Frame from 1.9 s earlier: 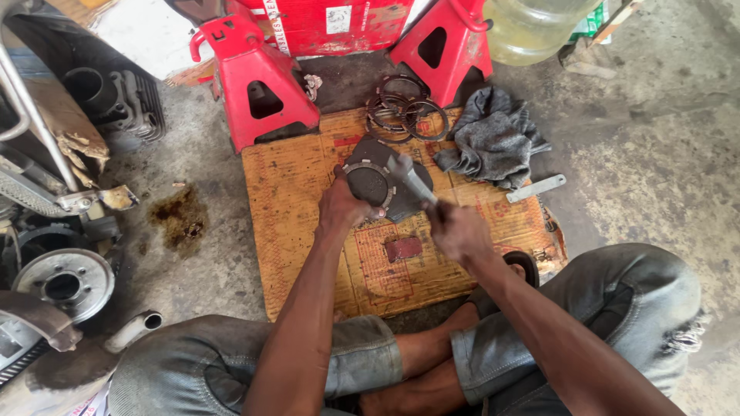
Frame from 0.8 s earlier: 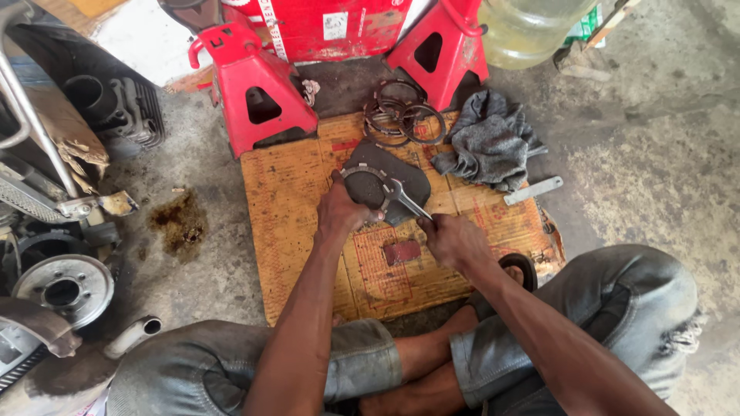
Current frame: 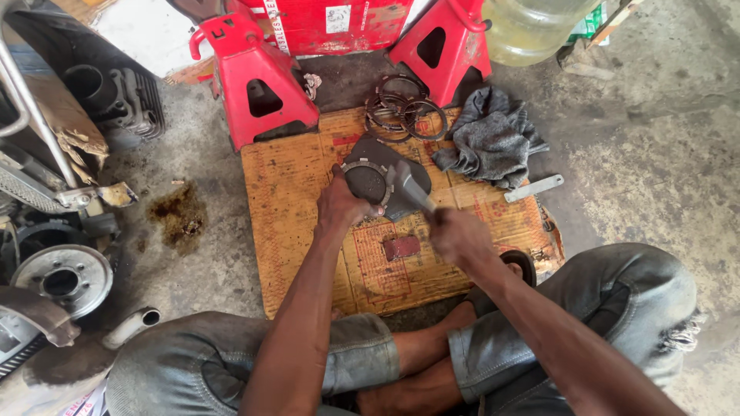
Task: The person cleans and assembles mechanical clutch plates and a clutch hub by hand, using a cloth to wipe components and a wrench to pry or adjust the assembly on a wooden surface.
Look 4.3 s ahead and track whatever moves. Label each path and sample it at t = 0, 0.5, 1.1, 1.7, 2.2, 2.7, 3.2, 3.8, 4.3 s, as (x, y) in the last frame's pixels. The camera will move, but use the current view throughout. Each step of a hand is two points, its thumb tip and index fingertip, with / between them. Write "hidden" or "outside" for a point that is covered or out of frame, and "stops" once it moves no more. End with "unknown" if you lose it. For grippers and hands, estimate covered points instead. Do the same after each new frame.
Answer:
silver open-end wrench: (421, 198) (429, 184) (416, 200) (417, 202) (420, 185) (420, 190) (417, 201) (415, 204) (416, 196)
left hand: (379, 215)/(329, 166) (379, 215)/(327, 167) (369, 217)/(324, 159) (372, 237)/(360, 159) (392, 220)/(335, 161) (379, 219)/(333, 160) (380, 218)/(329, 167) stops
right hand: (428, 213)/(438, 233) (434, 198)/(447, 222) (424, 215)/(433, 222) (424, 212)/(432, 218) (429, 197)/(434, 204) (428, 204)/(434, 212) (422, 211)/(432, 230) stops

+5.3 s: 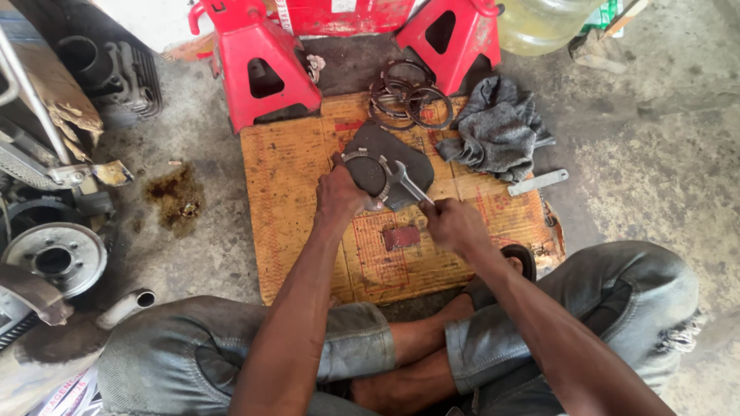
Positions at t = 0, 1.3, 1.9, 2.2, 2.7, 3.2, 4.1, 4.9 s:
silver open-end wrench: (416, 193) (420, 188) (418, 194) (416, 195) (418, 200) (421, 190) (415, 199) (425, 179)
left hand: (378, 206)/(324, 153) (378, 208)/(332, 163) (379, 209)/(338, 171) (378, 208)/(325, 155) (377, 208)/(329, 158) (376, 208)/(326, 160) (373, 209)/(324, 153) (384, 196)/(325, 143)
right hand: (422, 201)/(432, 218) (425, 202)/(435, 221) (418, 203)/(435, 230) (420, 206)/(431, 230) (419, 208)/(433, 231) (424, 206)/(436, 223) (418, 210)/(433, 229) (430, 193)/(436, 201)

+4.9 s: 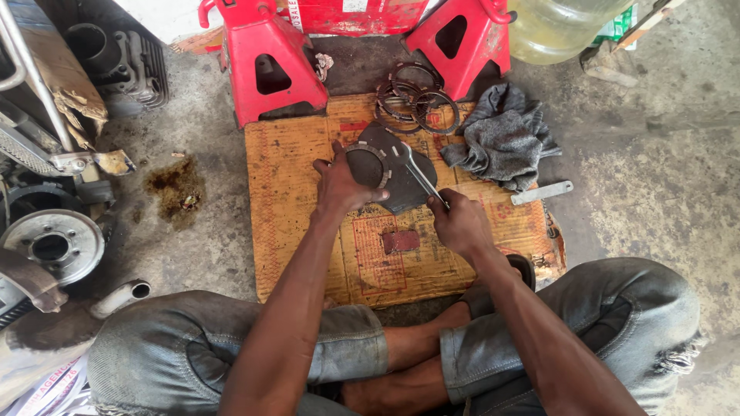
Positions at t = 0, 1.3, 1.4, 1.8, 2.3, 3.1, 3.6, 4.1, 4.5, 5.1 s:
silver open-end wrench: (425, 183) (414, 191) (411, 188) (420, 173) (414, 191) (422, 167) (410, 191) (421, 164) (420, 178) (415, 192)
right hand: (430, 197)/(436, 206) (418, 203)/(426, 217) (416, 201)/(422, 213) (428, 192)/(435, 211) (420, 203)/(431, 219) (429, 186)/(431, 209) (413, 200)/(428, 219) (427, 189)/(430, 210) (419, 198)/(429, 220) (418, 205)/(422, 225)

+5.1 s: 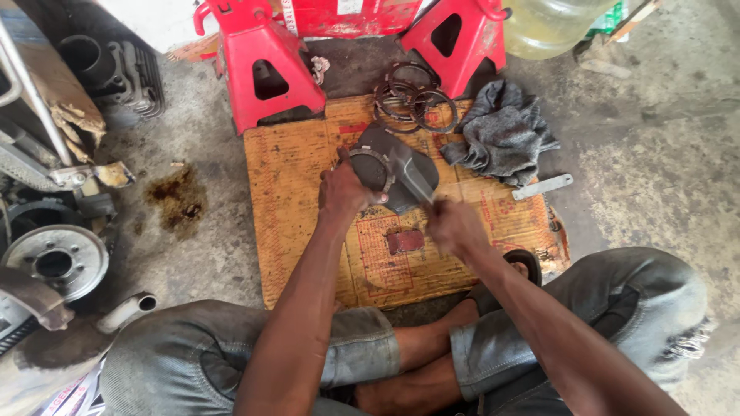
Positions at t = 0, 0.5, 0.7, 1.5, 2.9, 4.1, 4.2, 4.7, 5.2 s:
silver open-end wrench: (420, 190) (436, 164) (419, 187) (419, 191) (418, 195) (420, 192) (429, 172) (421, 191) (419, 196)
right hand: (423, 202)/(428, 222) (438, 183)/(439, 200) (427, 199)/(437, 219) (425, 202)/(441, 219) (420, 204)/(435, 218) (428, 201)/(444, 219) (437, 189)/(446, 215) (427, 201)/(439, 218) (425, 206)/(441, 224)

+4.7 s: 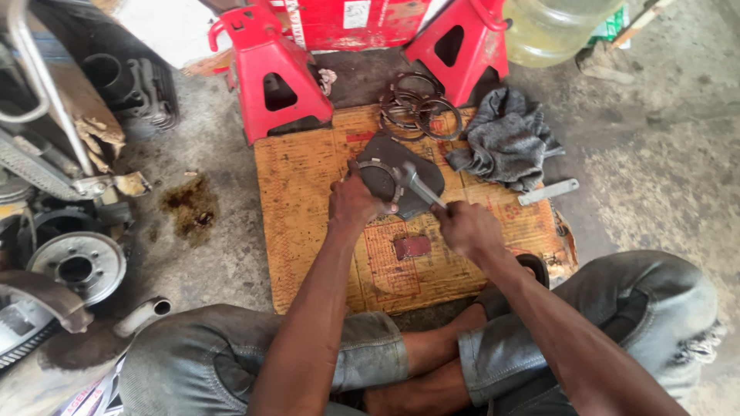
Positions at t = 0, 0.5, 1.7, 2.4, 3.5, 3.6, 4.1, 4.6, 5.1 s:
silver open-end wrench: (428, 195) (427, 201) (425, 200) (456, 166) (437, 176) (427, 195) (440, 166) (430, 182) (428, 187)
right hand: (434, 206)/(446, 222) (432, 210)/(448, 228) (432, 211)/(446, 227) (457, 186)/(449, 190) (442, 195)/(442, 202) (433, 206)/(444, 218) (448, 188)/(451, 208) (437, 202)/(442, 211) (442, 204)/(446, 222)

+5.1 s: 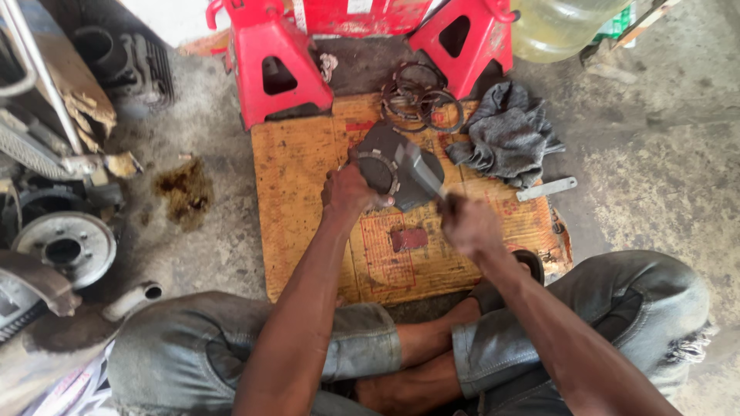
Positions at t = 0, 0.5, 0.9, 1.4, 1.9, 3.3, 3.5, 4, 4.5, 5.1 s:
silver open-end wrench: (429, 181) (445, 171) (427, 194) (427, 182) (428, 197) (434, 176) (421, 194) (430, 181) (427, 182) (429, 189)
right hand: (442, 200)/(446, 217) (450, 194)/(446, 209) (430, 206)/(441, 223) (437, 197)/(447, 223) (430, 204)/(442, 224) (440, 194)/(446, 216) (429, 206)/(439, 226) (435, 199)/(439, 216) stops

